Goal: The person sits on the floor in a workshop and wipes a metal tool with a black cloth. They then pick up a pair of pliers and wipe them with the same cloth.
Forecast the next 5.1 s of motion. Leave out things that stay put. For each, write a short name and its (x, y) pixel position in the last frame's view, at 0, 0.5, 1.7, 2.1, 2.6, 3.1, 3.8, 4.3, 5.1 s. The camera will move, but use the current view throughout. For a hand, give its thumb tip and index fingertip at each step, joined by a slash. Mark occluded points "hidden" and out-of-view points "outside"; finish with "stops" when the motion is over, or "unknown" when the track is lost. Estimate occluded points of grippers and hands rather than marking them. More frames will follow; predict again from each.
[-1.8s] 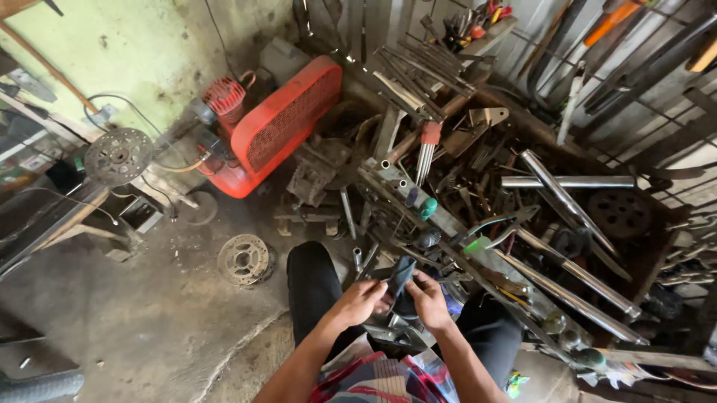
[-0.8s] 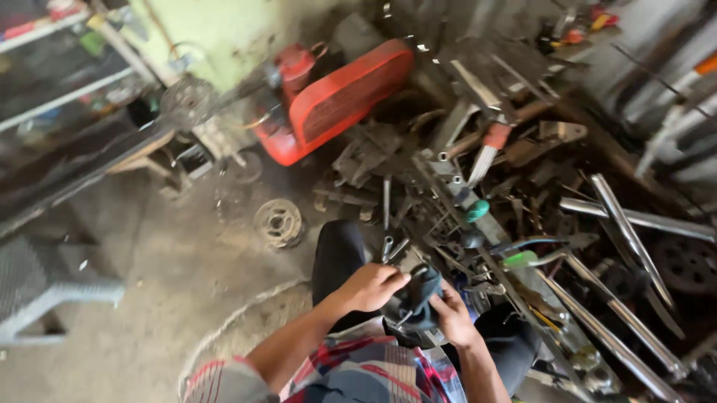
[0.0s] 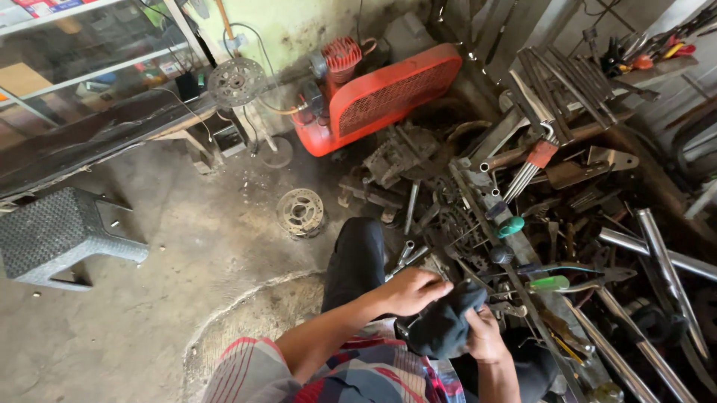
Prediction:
black cloth: (446, 322) (451, 315) (489, 310) (444, 316) (443, 308) (450, 281) (451, 293) (426, 296) (419, 292)
silver metal pliers: (424, 304) (439, 292) (439, 277) (448, 284) (443, 266) (448, 242) (419, 225) (428, 261) (427, 256)
left hand: (449, 289)/(440, 297) (447, 293)/(436, 302) (439, 273)/(427, 283) (452, 283)/(434, 289) (441, 263)/(432, 278) (446, 256)/(446, 255) (407, 232)/(405, 245) (417, 260)/(419, 260) (420, 255)/(419, 255)
right hand: (467, 307)/(458, 297) (456, 310)/(449, 310) (526, 314)/(506, 292) (457, 303)/(452, 304) (458, 302)/(451, 301) (448, 280)/(441, 281) (490, 289)/(462, 272) (453, 272)/(429, 264) (440, 271)/(426, 268)

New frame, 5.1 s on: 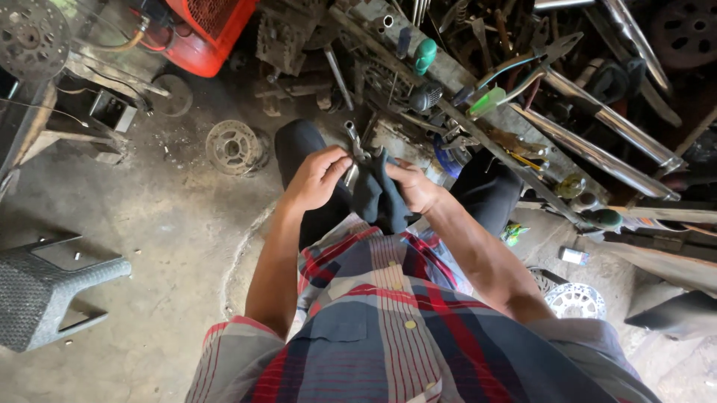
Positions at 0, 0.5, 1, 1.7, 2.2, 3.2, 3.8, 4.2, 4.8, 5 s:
black cloth: (379, 194) (380, 185) (379, 184) (397, 144) (405, 157) (402, 148) (399, 143) (398, 142) (387, 147) (391, 153)
silver metal pliers: (357, 158) (356, 149) (338, 132) (335, 125) (337, 129) (365, 149) (362, 153) (362, 151) (360, 151) (354, 148)
left hand: (350, 162)/(350, 161) (349, 154)/(351, 152) (328, 141)/(335, 149) (324, 139)/(331, 149) (323, 141)/(330, 149) (363, 159)/(362, 158) (361, 158)/(359, 158) (360, 159)/(358, 158) (356, 164)/(355, 164) (345, 156)/(346, 150)
right hand: (384, 162)/(371, 167) (381, 159)/(371, 164) (389, 162)/(381, 163) (384, 155)/(385, 152) (408, 155)/(405, 157) (388, 164)/(388, 158) (382, 159)/(382, 149) (383, 161)/(381, 150) (377, 155)/(380, 148) (391, 150)/(393, 146)

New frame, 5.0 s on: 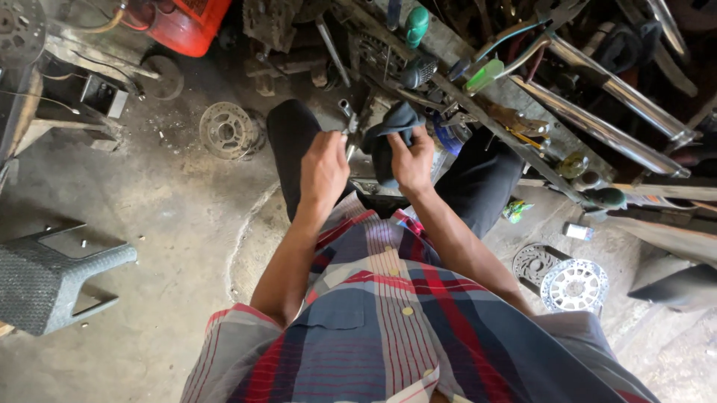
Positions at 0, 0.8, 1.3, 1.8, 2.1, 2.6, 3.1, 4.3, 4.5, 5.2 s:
black cloth: (390, 134) (396, 145) (380, 150) (381, 156) (385, 148) (376, 130) (395, 136) (362, 141) (369, 139) (366, 162)
silver metal pliers: (351, 130) (364, 137) (344, 117) (359, 124) (366, 139) (354, 154) (354, 146) (341, 134) (341, 137) (348, 147)
left hand: (341, 139)/(342, 133) (354, 148)/(352, 152) (336, 130)/(346, 133) (357, 140)/(366, 142) (367, 158)/(366, 149) (356, 168)/(360, 144) (349, 145)/(350, 137) (334, 131)/(333, 120) (326, 130)/(324, 117) (334, 137)/(343, 131)
right hand: (390, 130)/(391, 126) (412, 120)/(405, 114) (382, 138)/(377, 139) (391, 123)/(369, 139) (394, 114)/(377, 124) (372, 133)/(380, 121) (404, 114)/(403, 107) (360, 137)/(356, 131) (365, 147)/(363, 138) (366, 153)/(357, 151)

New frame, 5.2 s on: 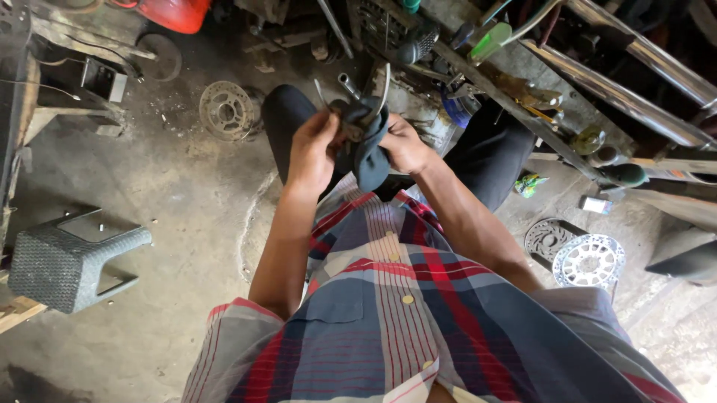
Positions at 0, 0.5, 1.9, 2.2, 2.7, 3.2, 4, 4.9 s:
black cloth: (367, 143) (376, 134) (381, 143) (390, 135) (381, 129) (375, 130) (372, 152) (383, 131)
silver metal pliers: (348, 128) (339, 138) (344, 141) (338, 136) (342, 138) (338, 129) (338, 140) (362, 138)
left hand: (333, 117)/(342, 110) (329, 131)/(335, 130) (327, 128)/(326, 124) (331, 127)/(331, 121) (330, 123)/(330, 113) (358, 138)/(311, 93) (324, 112)/(320, 105) (372, 157)/(362, 121)
right hand: (367, 134)/(358, 132) (377, 108)/(374, 113) (390, 132)/(383, 136) (410, 109)/(398, 115) (385, 126)/(379, 123) (375, 133)/(369, 128) (372, 141)/(364, 140) (388, 119)/(388, 125)

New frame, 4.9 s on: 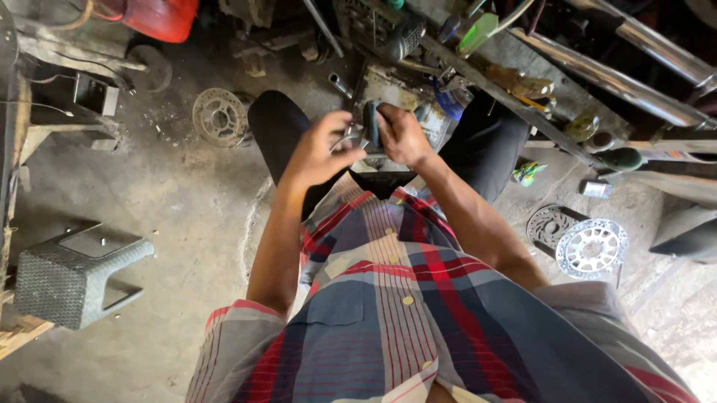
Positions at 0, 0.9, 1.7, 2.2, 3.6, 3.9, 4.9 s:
black cloth: (372, 127) (391, 110) (372, 116) hidden (402, 118) (383, 113) (392, 111)
silver metal pliers: (351, 135) (347, 121) (342, 113) (355, 116) (365, 121) (364, 138) (370, 151)
left hand: (362, 154)/(350, 118) (342, 144)/(351, 139) (361, 120)/(344, 114) (356, 126)/(351, 113) (379, 138)/(379, 130) (375, 152)/(378, 156) (381, 158)/(376, 161)
right hand: (376, 114)/(376, 120) (415, 89)/(412, 72) (381, 122)/(375, 91) (362, 150)/(368, 84) (391, 93)/(374, 101) (388, 102)/(366, 102) (378, 103)/(373, 100)

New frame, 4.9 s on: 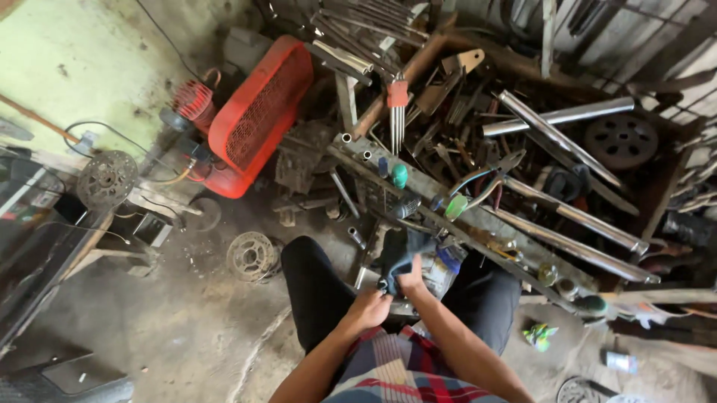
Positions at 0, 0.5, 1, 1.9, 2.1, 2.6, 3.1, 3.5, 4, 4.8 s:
black cloth: (401, 255) (413, 264) (410, 263) (393, 267) (393, 265) (402, 264) (412, 262) (411, 260) (413, 259) (419, 260)
silver metal pliers: (382, 288) (365, 263) (369, 277) (372, 258) (368, 265) (382, 264) (389, 261) (385, 270) (379, 253) (392, 260)
left hand: (390, 295)/(386, 297) (372, 275)/(368, 281) (396, 303)/(386, 312) (377, 271)/(373, 284) (376, 277)/(368, 290) (386, 275)/(381, 290) (376, 257)/(383, 284) (391, 269)/(384, 273) (385, 256)/(366, 256) (399, 265)/(380, 261)
right hand: (390, 248)/(387, 245) (410, 250)/(402, 248) (403, 252)/(400, 258) (389, 263)/(386, 265) (385, 271)/(384, 267) (390, 261)/(392, 257) (386, 269)/(397, 257) (391, 255)/(397, 247) (396, 251)/(404, 244) (404, 246)/(406, 245)

